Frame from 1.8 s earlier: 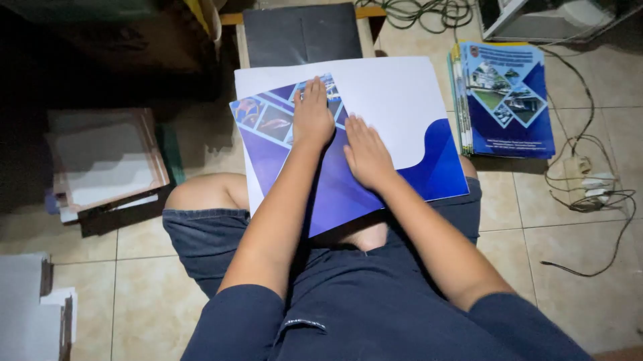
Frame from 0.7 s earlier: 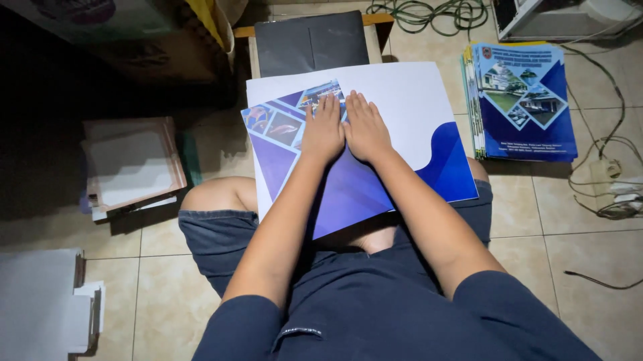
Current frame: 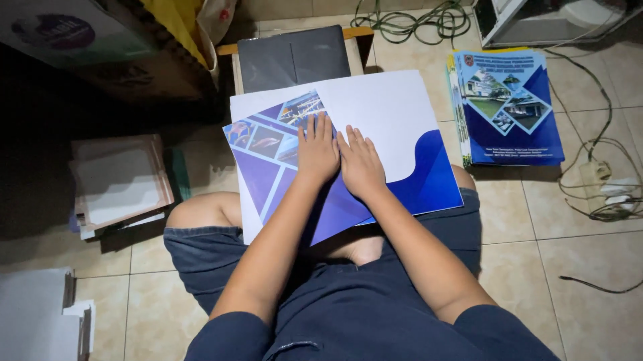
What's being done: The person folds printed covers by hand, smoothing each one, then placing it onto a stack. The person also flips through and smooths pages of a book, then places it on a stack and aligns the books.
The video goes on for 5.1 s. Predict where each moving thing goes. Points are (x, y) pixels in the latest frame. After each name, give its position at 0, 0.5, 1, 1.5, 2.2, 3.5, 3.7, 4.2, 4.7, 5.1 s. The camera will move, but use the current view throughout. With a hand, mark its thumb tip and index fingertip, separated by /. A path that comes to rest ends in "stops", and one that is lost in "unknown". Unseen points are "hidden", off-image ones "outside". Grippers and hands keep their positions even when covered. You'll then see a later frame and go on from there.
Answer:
left hand: (336, 140)/(328, 118) (332, 129)/(322, 106) (326, 131)/(314, 108) (321, 133)/(312, 107) (320, 133)/(312, 108) (321, 134)/(314, 109) (318, 135)/(313, 110) stops
right hand: (342, 153)/(339, 134) (343, 153)/(338, 133) (342, 168)/(339, 144) (340, 170)/(337, 146) (344, 183)/(341, 156) (323, 132)/(319, 109) (337, 170)/(335, 146) (320, 125)/(318, 103) (329, 155)/(329, 132) (327, 147)/(327, 123)

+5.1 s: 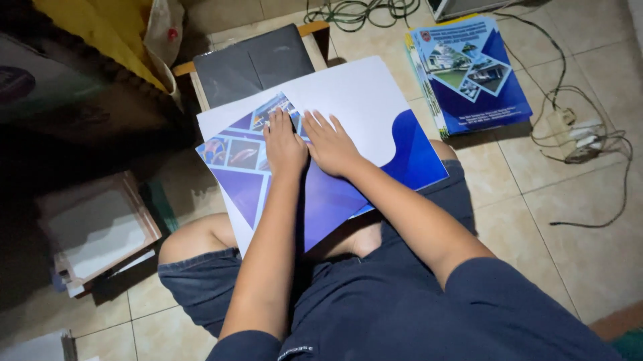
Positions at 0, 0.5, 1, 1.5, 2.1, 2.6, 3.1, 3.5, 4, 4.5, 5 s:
left hand: (293, 133)/(285, 112) (297, 132)/(287, 112) (293, 134)/(284, 110) (296, 131)/(285, 110) (313, 135)/(301, 114) (304, 137)/(289, 116) stops
right hand: (308, 145)/(303, 121) (299, 130)/(297, 106) (319, 163)/(314, 140) (314, 145)/(312, 121) (325, 164)/(322, 139) (319, 159)/(314, 133) (329, 170)/(319, 146) (304, 132)/(297, 109) (307, 139)/(297, 115) (319, 159)/(309, 136) (304, 137)/(297, 113)

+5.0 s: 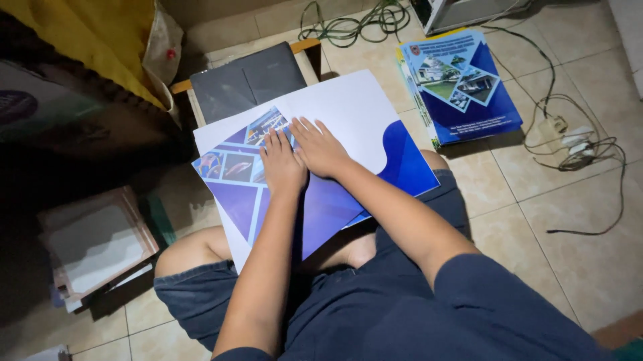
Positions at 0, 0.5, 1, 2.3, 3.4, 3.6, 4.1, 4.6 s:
blue printed folder: (281, 183) (282, 180) (279, 185) (278, 188) (357, 169) (391, 129) (462, 79) (455, 82)
blue printed folder: (349, 135) (349, 135) (349, 135) (349, 135) (349, 135) (349, 135) (349, 135) (305, 143)
left hand: (296, 150)/(281, 131) (295, 147)/(282, 130) (288, 115)/(272, 99) (304, 155)/(290, 130) (370, 194)/(348, 198) (391, 181)/(372, 198) (373, 218)/(369, 171) (356, 180)/(346, 156)
right hand: (297, 150)/(290, 127) (294, 143)/(290, 120) (321, 178)/(317, 155) (343, 203)/(344, 184) (421, 206)/(412, 206) (437, 185)/(439, 171) (471, 121)/(476, 118) (406, 154)/(415, 149)

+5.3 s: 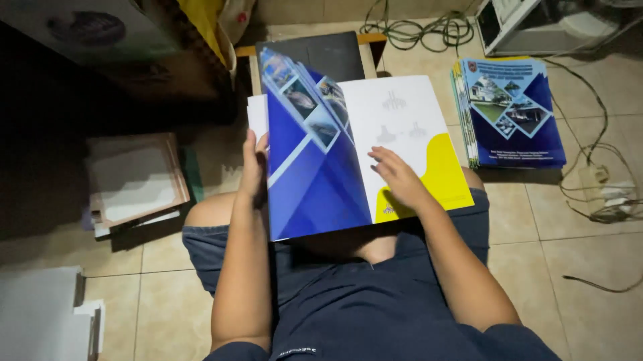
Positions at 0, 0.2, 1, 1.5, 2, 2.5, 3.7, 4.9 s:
blue printed folder: (313, 150) (314, 166) (321, 161) (319, 168) (318, 164) (320, 167) (324, 162) (317, 163)
left hand: (252, 127)/(287, 126) (283, 157)/(273, 150) (334, 128)/(332, 108) stops
right hand: (377, 164)/(368, 154) (359, 169)/(359, 152) (353, 170)/(355, 147) (353, 175)/(355, 150) (336, 121)/(339, 98) (349, 155)/(350, 132) (345, 138)/(349, 114) (354, 164)/(353, 140)

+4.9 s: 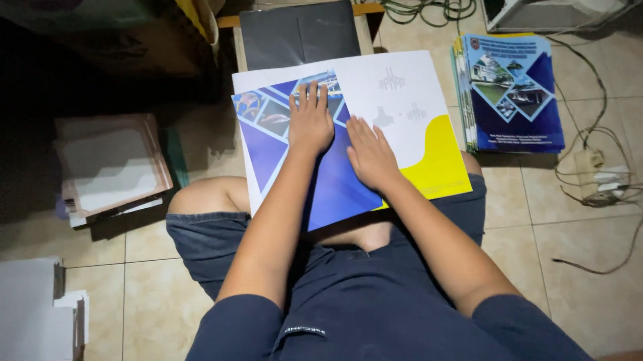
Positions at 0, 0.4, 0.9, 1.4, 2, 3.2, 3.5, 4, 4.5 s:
blue printed folder: (308, 150) (309, 152) (309, 150) (306, 149) (310, 149) (307, 151) (355, 95) (363, 134) (491, 85)
left hand: (327, 110)/(324, 87) (327, 110)/(324, 87) (328, 109)/(325, 85) (327, 108)/(325, 85) (332, 104)/(325, 83) (342, 110)/(337, 82) (374, 149)/(383, 127) (363, 169)/(356, 174) (462, 167)/(452, 127)
right hand: (348, 148)/(347, 123) (341, 120)/(344, 97) (341, 117)/(344, 93) (357, 174)/(355, 146) (346, 134)/(349, 109) (356, 170)/(358, 165) (405, 148)/(409, 158) (438, 184)/(450, 175) (510, 155)/(513, 150)

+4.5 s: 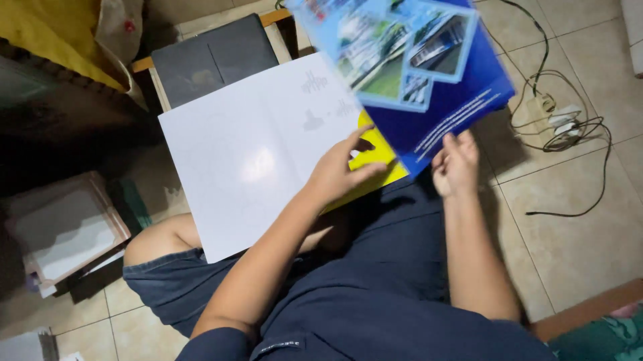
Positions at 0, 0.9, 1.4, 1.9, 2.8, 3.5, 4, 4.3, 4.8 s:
blue printed folder: (412, 70) (441, 64) stops
yellow and white printed folder: (281, 155) (281, 155) (179, 201) outside (157, 208) (145, 211) (151, 206) (108, 229) (159, 200)
left hand: (386, 166)/(371, 127) (360, 196)/(361, 167) (266, 175)/(268, 162) (234, 173)/(261, 164) (251, 121)/(245, 101) (247, 126)/(242, 106) stops
right hand: (447, 135)/(449, 129) (400, 135)/(396, 134) (395, 146)/(398, 133) (329, 132)/(317, 127) (276, 172)/(275, 147) (283, 178)/(280, 152) (250, 124)/(248, 100) (292, 190)/(286, 164) (249, 115)/(245, 90)

